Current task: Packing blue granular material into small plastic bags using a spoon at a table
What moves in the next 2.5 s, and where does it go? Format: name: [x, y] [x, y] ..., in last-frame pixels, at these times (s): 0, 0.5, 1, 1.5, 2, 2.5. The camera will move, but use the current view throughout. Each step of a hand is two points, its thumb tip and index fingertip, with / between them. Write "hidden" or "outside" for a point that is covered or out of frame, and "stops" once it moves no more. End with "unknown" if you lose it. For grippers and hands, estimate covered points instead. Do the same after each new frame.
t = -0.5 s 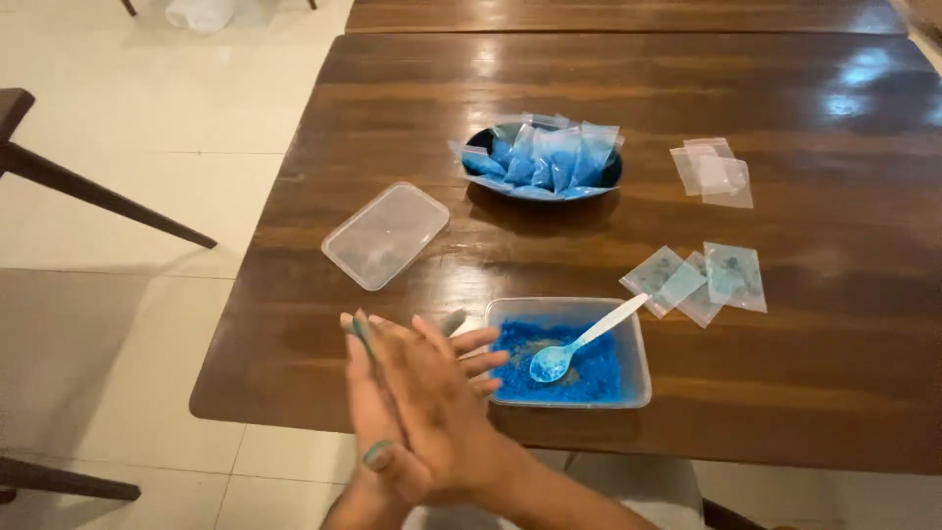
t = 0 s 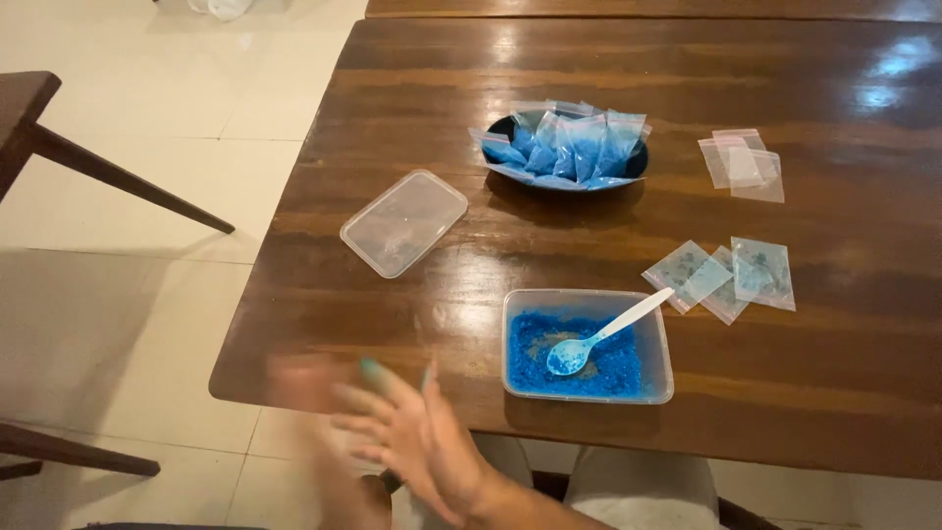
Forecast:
small blue-stained zip bag: [762, 272] [762, 272] [762, 272] [759, 269] [779, 262] [603, 311]
left hand: [348, 443]/[339, 362] [307, 388]/[319, 369] [428, 478]/[415, 379] [438, 383]/[448, 333] [473, 319]/[507, 294] [625, 348]/[614, 340]
right hand: [447, 373]/[376, 361] [345, 474]/[321, 370] [908, 456]/[854, 221] [758, 298]/[769, 273] [791, 280]/[796, 274] [628, 338]/[628, 347]

